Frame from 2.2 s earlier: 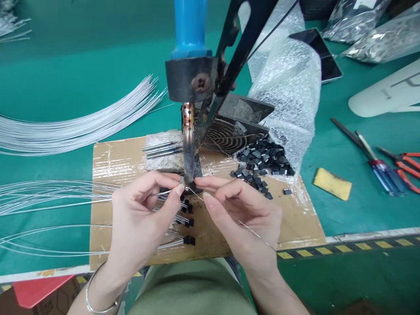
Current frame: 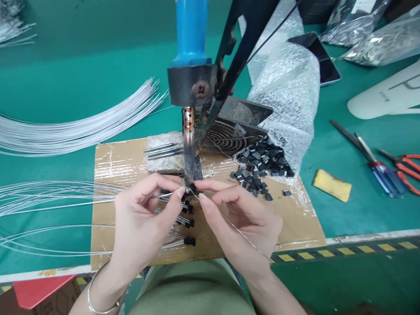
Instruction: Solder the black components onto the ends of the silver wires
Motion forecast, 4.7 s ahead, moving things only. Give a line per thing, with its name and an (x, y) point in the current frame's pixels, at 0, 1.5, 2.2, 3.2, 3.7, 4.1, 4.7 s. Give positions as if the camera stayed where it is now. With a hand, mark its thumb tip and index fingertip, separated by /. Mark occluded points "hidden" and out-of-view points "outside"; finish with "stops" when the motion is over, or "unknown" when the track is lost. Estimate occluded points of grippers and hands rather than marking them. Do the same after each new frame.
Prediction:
thin solder wire: (232, 225) (232, 225) (231, 218) hidden hidden hidden (237, 273)
pair of silver wires: hidden hidden hidden (92, 131) (73, 132) outside (55, 268)
left hand: (182, 191)/(184, 195) (183, 192)/(186, 196) (181, 190)/(183, 194) (117, 131)/(116, 131) (92, 119)/(91, 123) (54, 187)/(51, 194) (115, 263)/(110, 281)
right hand: (201, 199)/(205, 210) (201, 200)/(203, 207) (201, 194)/(206, 207) (333, 180)/(273, 181) (315, 178)/(272, 184) (298, 192)/(265, 196) (197, 272)/(205, 277)

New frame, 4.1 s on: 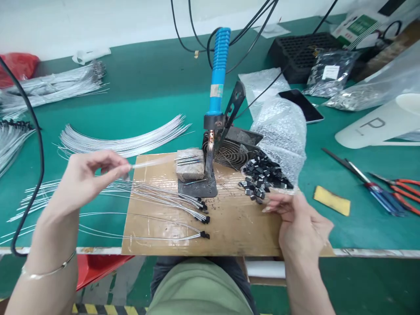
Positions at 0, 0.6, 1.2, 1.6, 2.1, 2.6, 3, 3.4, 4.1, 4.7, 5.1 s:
thin solder wire: hidden (245, 243) (252, 240) (239, 236) (254, 209) (242, 218) (241, 218) (250, 215) (239, 216) stops
pair of silver wires: (108, 171) (128, 214) (129, 214) (136, 206) (147, 196) stops
left hand: (131, 168)/(128, 172) (155, 227)/(152, 237) (154, 222)/(150, 229) (203, 229)/(208, 232) (208, 211)/(205, 219) (208, 210)/(207, 217) (207, 211)/(207, 218) (206, 215)/(204, 222) (206, 213)/(206, 221) (206, 216)/(206, 226) (205, 214)/(205, 221)
right hand: (294, 193)/(270, 200) (215, 239)/(220, 248) (222, 237)/(228, 252) (215, 228)/(217, 239) (259, 202)/(232, 207) (216, 212)/(214, 214) (217, 212)/(214, 217) (228, 206)/(224, 210) (217, 212)/(214, 213) (218, 212)/(216, 218) (220, 211)/(217, 216)

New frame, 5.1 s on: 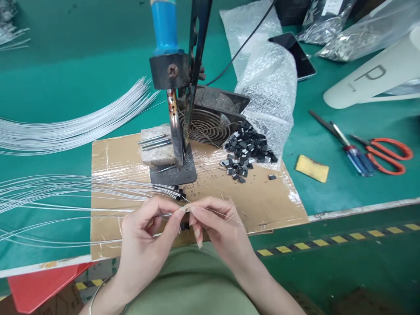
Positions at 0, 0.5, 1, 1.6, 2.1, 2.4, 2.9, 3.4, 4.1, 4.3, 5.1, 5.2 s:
thin solder wire: (214, 211) (214, 211) (214, 211) (215, 210) (217, 209) (217, 208) (218, 208) (216, 211) (283, 206) (276, 202) (245, 206) (241, 206)
small black component: hidden hidden hidden hidden hidden hidden hidden (241, 179) (241, 179) (239, 179) (212, 199) (211, 200)
left hand: (179, 212)/(180, 218) (181, 208)/(183, 213) (180, 205)/(178, 211) (179, 207)/(180, 214) (180, 209)/(182, 214) (180, 212)/(184, 220) (181, 210)/(183, 216) (180, 207)/(181, 213) (179, 202)/(178, 205) stops
right hand: (194, 210)/(190, 214) (194, 206)/(189, 208) (189, 208)/(187, 208) (190, 207)/(188, 209) (192, 209)/(190, 212) (194, 210)/(193, 216) (195, 209)/(190, 212) (194, 205)/(189, 209) (245, 179)/(247, 179) (240, 181)/(242, 182) (210, 198)/(210, 195) (208, 198)/(207, 197)

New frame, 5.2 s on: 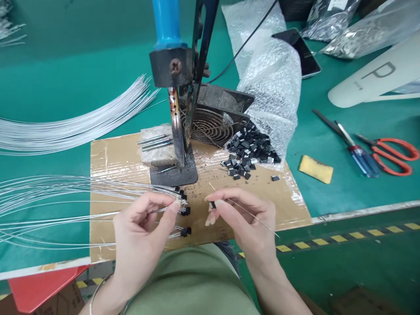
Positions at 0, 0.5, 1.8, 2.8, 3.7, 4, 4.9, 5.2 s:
thin solder wire: (244, 209) (228, 215) (232, 216) (220, 193) stops
pair of silver wires: (89, 216) (92, 210) (94, 201) (93, 186) (91, 184) (89, 184) (85, 186) (85, 186)
small black component: (213, 204) (189, 203) (189, 189) (182, 168) stops
left hand: (178, 203)/(177, 207) (181, 206)/(183, 212) (182, 195)/(182, 197) (175, 176)/(174, 178) stops
right hand: (210, 201)/(209, 199) (192, 200)/(190, 203) (219, 197)/(219, 214) (201, 179)/(206, 193) stops

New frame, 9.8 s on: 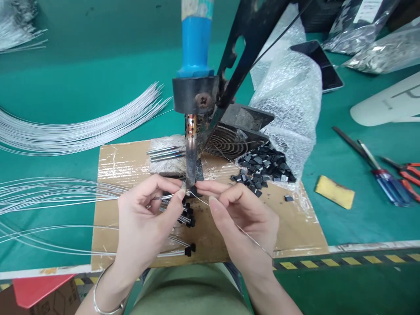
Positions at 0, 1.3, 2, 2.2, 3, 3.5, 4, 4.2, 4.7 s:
thin solder wire: (232, 222) (232, 228) (231, 228) (232, 228) (244, 221) (299, 223) (306, 219) hidden hidden
pair of silver wires: (91, 201) (89, 201) (89, 202) (89, 202) (89, 206) (78, 205) hidden hidden hidden
small black component: (194, 189) (194, 191) (194, 191) (194, 191) (193, 202) (189, 223) hidden hidden hidden
left hand: (185, 192)/(183, 197) (183, 195)/(185, 199) (183, 196)/(186, 200) (183, 196)/(185, 199) (180, 201)/(182, 207) (168, 221)/(168, 212) (163, 235)/(154, 198) (161, 234)/(160, 213) (149, 234)/(160, 232)
right hand: (209, 200)/(215, 215) (205, 202)/(211, 216) (203, 202)/(209, 214) (205, 202)/(211, 216) (243, 192)/(245, 204) (276, 186)/(279, 198) (278, 184)/(280, 194) (276, 182)/(276, 192) (275, 180)/(280, 192)

